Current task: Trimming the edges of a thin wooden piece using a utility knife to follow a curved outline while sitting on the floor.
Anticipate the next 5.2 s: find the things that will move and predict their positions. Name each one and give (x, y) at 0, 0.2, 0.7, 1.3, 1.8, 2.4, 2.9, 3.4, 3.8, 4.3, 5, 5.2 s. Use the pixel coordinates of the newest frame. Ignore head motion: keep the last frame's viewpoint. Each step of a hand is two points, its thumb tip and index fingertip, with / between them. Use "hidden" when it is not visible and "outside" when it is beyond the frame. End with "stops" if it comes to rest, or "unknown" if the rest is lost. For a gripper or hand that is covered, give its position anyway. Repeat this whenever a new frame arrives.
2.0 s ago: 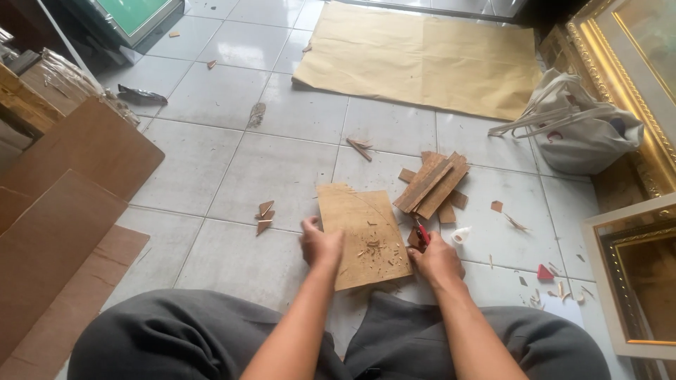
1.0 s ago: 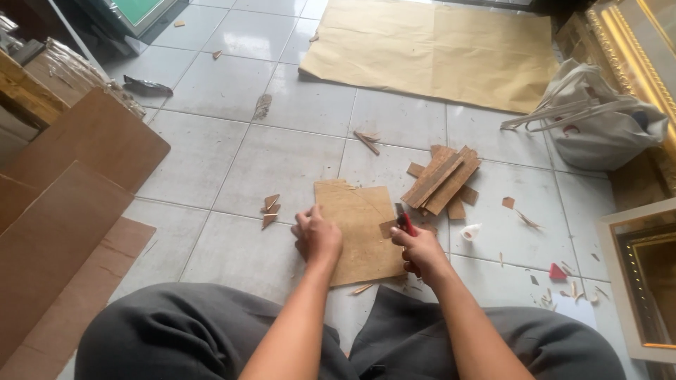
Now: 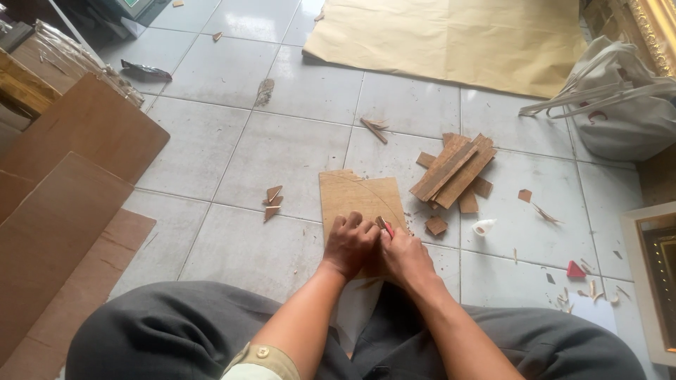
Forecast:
red utility knife: (388, 229) (386, 228) (385, 228) (384, 235) (392, 249) (406, 229) (387, 229) (386, 229) (384, 227) (394, 251) (422, 233) (418, 227)
small brown wood piece: (377, 226) (375, 226) (375, 225) (378, 227) (381, 229) (379, 233) (378, 228) (377, 226) (375, 226) (384, 231) (390, 239) (387, 245)
left hand: (369, 229)/(372, 233) (370, 229)/(373, 233) (368, 230)/(370, 232) (374, 231)/(368, 230) (370, 229)/(369, 229) (373, 232)/(373, 222) (370, 229)/(371, 232) (370, 229)/(370, 230) (367, 229)/(368, 229) (366, 229)/(371, 229) (378, 235)/(385, 231) (380, 238)/(385, 237)
right hand: (382, 233)/(392, 247) (381, 234)/(392, 246) (381, 234)/(391, 245) (382, 240)/(392, 253) (389, 254)/(400, 266) (403, 234)/(397, 253) (382, 235)/(392, 246) (384, 232)/(392, 245) (380, 232)/(390, 245) (391, 257)/(398, 273) (399, 250)/(407, 238) (396, 245)/(404, 230)

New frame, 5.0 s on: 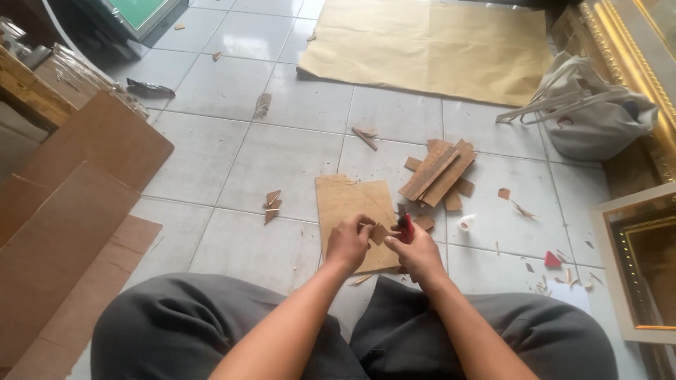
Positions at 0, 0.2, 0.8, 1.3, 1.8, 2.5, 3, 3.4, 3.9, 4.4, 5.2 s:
red utility knife: (406, 225) (402, 220) (396, 223) (396, 225) (374, 246) (374, 249) (373, 247) (373, 248) (381, 233) (402, 218) (407, 216)
small brown wood piece: (378, 233) (376, 238) (371, 231) (359, 240) (357, 241) (356, 242) (357, 243) (356, 243) (365, 230) (372, 226) (369, 223)
left hand: (367, 229)/(374, 226) (369, 232)/(374, 231) (367, 238)/(365, 228) (359, 233)/(361, 243) (354, 239)/(359, 244) (353, 240)/(356, 245) (356, 239)/(358, 245) (354, 241)/(357, 246) (362, 226)/(359, 239) (383, 225)/(376, 228) (373, 232)/(368, 228)
right hand: (386, 240)/(393, 231) (383, 236)/(391, 224) (378, 236)/(382, 228) (381, 224)/(385, 232) (373, 248)/(377, 256) (371, 252)/(379, 261) (370, 251)/(381, 261) (370, 252)/(383, 262) (384, 235)/(381, 255) (381, 225)/(385, 227) (387, 214)/(387, 225)

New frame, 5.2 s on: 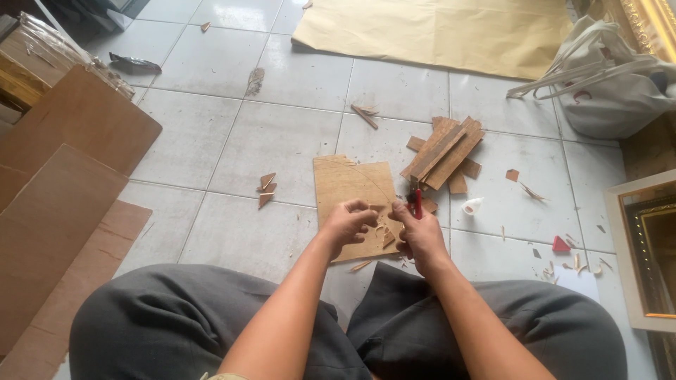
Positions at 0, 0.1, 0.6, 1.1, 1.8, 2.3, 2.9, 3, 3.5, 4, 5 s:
red utility knife: (416, 203) (406, 205) (394, 210) (378, 234) (379, 239) (377, 236) (376, 234) (376, 236) (373, 233) (391, 218) (415, 212)
small brown wood piece: (375, 209) (376, 210) (368, 210) (357, 224) (357, 226) (359, 225) (358, 225) (358, 225) (358, 226) (357, 221) (289, 180)
left hand: (379, 219)/(373, 214) (377, 219)/(375, 214) (377, 213)/(373, 215) (353, 225)/(359, 230) (352, 224)/(358, 230) (353, 224)/(359, 230) (351, 224)/(359, 228) (351, 224)/(359, 229) (351, 225)/(359, 231) (352, 218)/(360, 227) (355, 216)/(353, 214)
right hand: (394, 201)/(394, 211) (384, 210)/(387, 214) (378, 217)/(381, 228) (376, 235)/(383, 255) (370, 239)/(383, 258) (370, 236)/(382, 257) (367, 234)/(378, 253) (368, 236)/(379, 256) (367, 232)/(378, 247) (389, 215)/(389, 244) (399, 231)/(410, 224)

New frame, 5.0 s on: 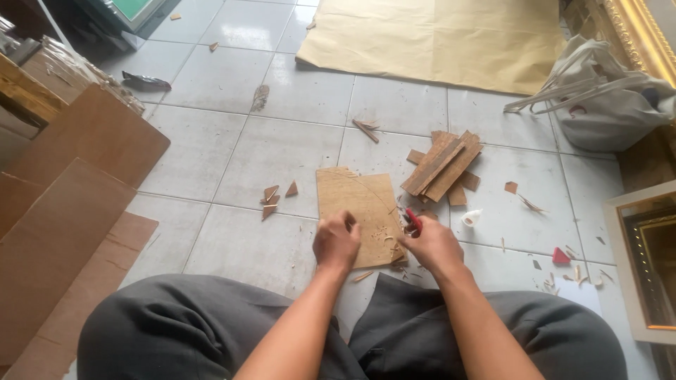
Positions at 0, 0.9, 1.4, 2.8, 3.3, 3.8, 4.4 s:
red utility knife: (413, 221) (414, 224) (405, 221) (383, 234) (385, 233) (375, 241) (375, 242)
small brown wood offcut: (397, 254) (373, 234) (370, 235) (365, 239) (364, 234) (358, 235) (358, 234)
left hand: (355, 225)/(353, 224) (377, 243)/(375, 241) (364, 239)/(362, 227) (366, 234)/(367, 241) (365, 235)/(367, 242) (357, 232)/(358, 239) (356, 235)/(357, 243)
right hand: (397, 239)/(408, 233) (397, 243)/(405, 237) (395, 232)/(398, 230) (384, 237)/(385, 256) (386, 237)/(387, 256) (376, 242)/(382, 260) (374, 243)/(378, 257)

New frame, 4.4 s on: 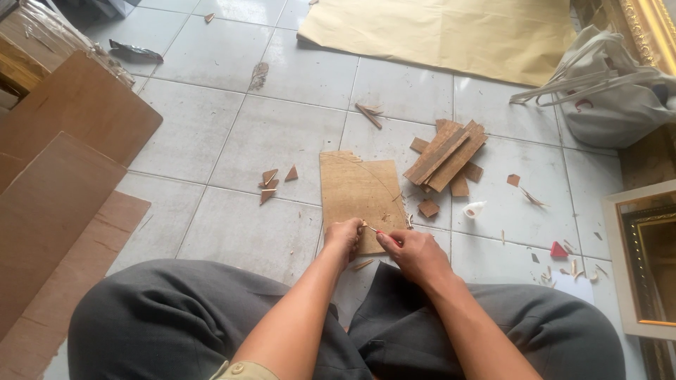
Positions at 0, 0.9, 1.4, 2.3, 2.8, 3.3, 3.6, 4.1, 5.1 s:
red utility knife: (381, 234) (378, 235) (378, 235) (411, 208) (405, 205) (396, 212) (387, 215) (389, 212) (381, 234)
small brown wood offcut: (361, 225) (361, 227) (363, 228) (385, 220) (384, 212) (385, 210) (376, 216) (372, 221) (362, 223)
left hand: (360, 225)/(361, 234) (359, 226)/(363, 235) (364, 233)/(364, 237) (382, 218)/(385, 235) (378, 207)/(385, 220) (381, 213)/(381, 210) (376, 216)/(378, 213) (372, 223)/(372, 227) (355, 221)/(362, 228)
right hand: (381, 236)/(384, 250) (378, 237)/(384, 254) (376, 238)/(387, 254) (392, 218)/(396, 220) (381, 221)/(387, 205) (385, 217)/(384, 212) (383, 225)/(387, 224) (373, 225)/(374, 218) (378, 234)/(383, 255)

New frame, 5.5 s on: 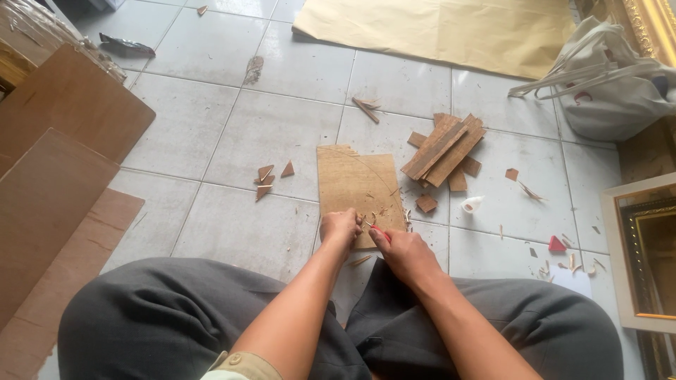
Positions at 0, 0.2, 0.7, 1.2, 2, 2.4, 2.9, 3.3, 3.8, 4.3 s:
red utility knife: (380, 232) (376, 234) (379, 231) (374, 228) (375, 229) (399, 203) (413, 197) (423, 194) stops
small brown wood offcut: (359, 220) (358, 219) (360, 220) (360, 222) (359, 218) (366, 208) (367, 200) (385, 201) hidden hidden
left hand: (352, 218)/(360, 224) (351, 218)/(361, 226) (354, 218)/(361, 224) (353, 219)/(361, 226) (352, 219)/(360, 225) (361, 204)/(370, 213) (364, 198)/(373, 207) (384, 197)/(390, 211) (389, 234)/(372, 199) (387, 251)/(383, 216)
right hand: (371, 231)/(382, 254) (373, 232)/(384, 254) (373, 232)/(384, 256) (370, 228)/(380, 249) (369, 229)/(381, 251) (381, 213)/(386, 216) (398, 199)/(391, 209) (407, 188)/(397, 201) (404, 205)/(407, 215) (404, 203)/(406, 209)

